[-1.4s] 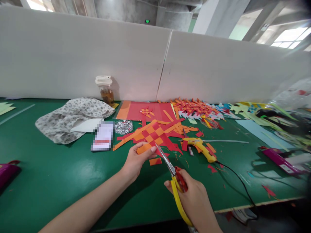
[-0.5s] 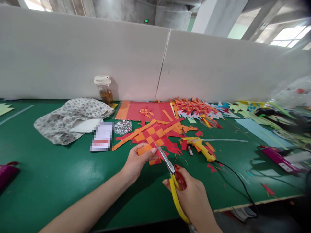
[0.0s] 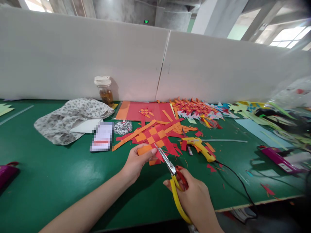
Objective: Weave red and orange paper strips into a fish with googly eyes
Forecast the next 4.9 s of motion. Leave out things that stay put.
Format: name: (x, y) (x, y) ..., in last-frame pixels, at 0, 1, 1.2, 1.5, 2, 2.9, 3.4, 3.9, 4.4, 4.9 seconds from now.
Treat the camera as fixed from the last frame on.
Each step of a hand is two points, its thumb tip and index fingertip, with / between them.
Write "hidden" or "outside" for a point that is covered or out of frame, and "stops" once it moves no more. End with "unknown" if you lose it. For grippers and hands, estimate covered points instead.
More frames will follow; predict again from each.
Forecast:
woven red and orange paper fish: (155, 137) (155, 138) (152, 136) (150, 135) (160, 146) (165, 152) (157, 148) (157, 155) (157, 156) (159, 156)
scissors with yellow and red handles: (175, 177) (182, 174) (184, 177) (185, 175) (191, 162) (180, 159) (170, 164) (167, 165) (170, 164) (172, 164)
left hand: (156, 150)/(153, 149) (156, 151)/(153, 149) (153, 148)/(149, 146) (151, 145)/(146, 143) (158, 153)/(153, 152) (159, 154)/(156, 150) (155, 148)/(151, 146) (153, 147)/(152, 145) (155, 147)/(153, 148) (153, 145)/(156, 147)
right hand: (165, 179)/(174, 172) (174, 179)/(186, 174) (175, 181)/(184, 176) (178, 182)/(188, 174) (179, 162)/(185, 163) (171, 162)/(176, 157) (157, 165)/(165, 164) (159, 169)/(167, 166) (166, 168)/(171, 164) (169, 169)/(174, 164)

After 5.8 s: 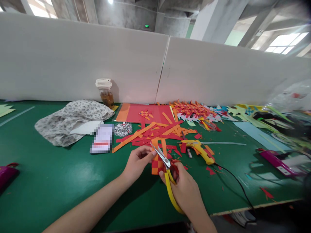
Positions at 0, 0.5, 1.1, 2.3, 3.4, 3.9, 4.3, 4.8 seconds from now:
woven red and orange paper fish: (158, 164) (159, 166) (159, 168) (159, 172) (159, 176) (151, 163) (154, 165) (153, 167)
scissors with yellow and red handles: (169, 169) (170, 169) (172, 170) (171, 172) (178, 171) (178, 171) (171, 171) (171, 171)
left hand: (158, 152)/(156, 153) (159, 154)/(157, 157) (160, 157)/(158, 158) (160, 155)/(158, 158) (159, 155)/(157, 159) (153, 149)/(147, 147) (157, 151)/(153, 151) (158, 154)/(154, 153)
right hand: (165, 173)/(170, 169) (163, 172)/(170, 171) (165, 172)/(171, 172) (167, 176)/(172, 174) (172, 173)/(177, 172) (172, 173)/(178, 170) (166, 173)/(172, 171) (165, 174)/(172, 173)

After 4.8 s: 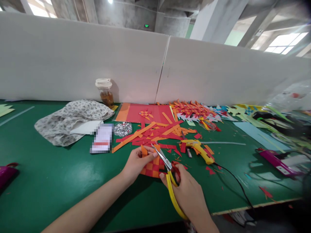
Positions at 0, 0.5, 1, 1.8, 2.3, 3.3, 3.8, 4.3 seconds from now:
woven red and orange paper fish: (153, 167) (153, 169) (155, 172) (153, 165) (154, 165) (154, 163) (159, 174) (170, 158)
scissors with yellow and red handles: (171, 171) (170, 171) (174, 172) (182, 167) (184, 169) (179, 165) (181, 168) (181, 168)
left hand: (158, 154)/(154, 153) (158, 155)/(155, 154) (162, 160)/(157, 158) (156, 154)/(155, 149) (149, 149)/(156, 148) (150, 153)/(152, 148) (161, 171)/(165, 157) (161, 156)/(163, 155)
right hand: (165, 174)/(172, 173) (167, 175)/(172, 172) (169, 174)/(176, 177) (177, 171)/(181, 168) (179, 172)/(184, 169) (180, 169)/(181, 158) (165, 171)/(160, 166) (176, 158)/(177, 159)

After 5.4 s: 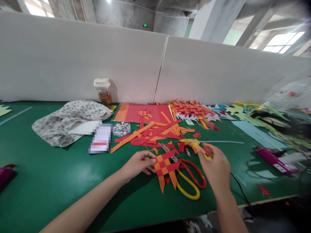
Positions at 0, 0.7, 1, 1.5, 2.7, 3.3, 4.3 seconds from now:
woven red and orange paper fish: (164, 166) (159, 158) stops
yellow hot glue gun: (196, 147) (206, 139) (186, 144) (188, 146) (173, 149) (173, 149) (171, 147)
left hand: (159, 160)/(156, 161) (155, 155)/(155, 148) (166, 173)/(167, 152) (148, 149)/(148, 136) (143, 156)/(150, 156) stops
right hand: (199, 149)/(203, 146) (199, 146)/(212, 143) (181, 153)/(192, 152) (183, 151)/(192, 151) (177, 158)/(177, 157) (179, 157)/(176, 158) (179, 159)/(176, 163)

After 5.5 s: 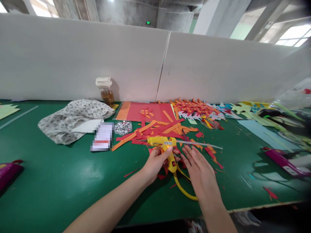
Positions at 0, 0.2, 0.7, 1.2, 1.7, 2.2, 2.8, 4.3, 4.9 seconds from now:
yellow hot glue gun: (167, 147) (171, 151) (175, 155) (176, 152) (189, 145) (177, 147) stops
left hand: (173, 147)/(177, 151) (178, 153)/(183, 160) (183, 161)/(186, 167) (183, 156)/(184, 160) (142, 149)/(149, 155) (137, 151)/(150, 154) stops
right hand: (193, 151)/(192, 147) (200, 148)/(200, 143) (203, 147)/(203, 151) (171, 169)/(171, 157) (180, 152)/(189, 157) (175, 155)/(180, 155) (176, 156)/(180, 154) (171, 155)/(180, 154) (174, 154)/(183, 153)

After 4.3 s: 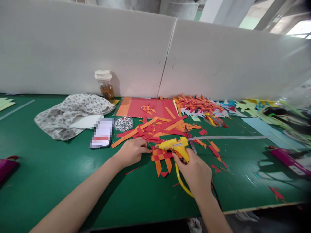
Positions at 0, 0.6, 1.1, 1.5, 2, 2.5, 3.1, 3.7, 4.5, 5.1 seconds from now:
yellow hot glue gun: (178, 146) (181, 145) (207, 140) stops
long orange paper strip: (136, 131) (136, 131) (136, 131) (136, 131) (136, 131) (142, 125) (144, 109) (138, 111) stops
left hand: (140, 149)/(152, 153) (139, 149)/(153, 153) (141, 149)/(153, 153) (142, 149)/(153, 153) (153, 146)/(156, 142) (139, 125)/(141, 122) (144, 111)/(144, 110) (125, 114)/(124, 116) (123, 125)/(123, 124) (125, 118)/(124, 119)
right hand: (175, 153)/(184, 152) (178, 153)/(187, 151) (206, 145)/(213, 147) (204, 143)/(214, 140) (210, 147)/(211, 147) stops

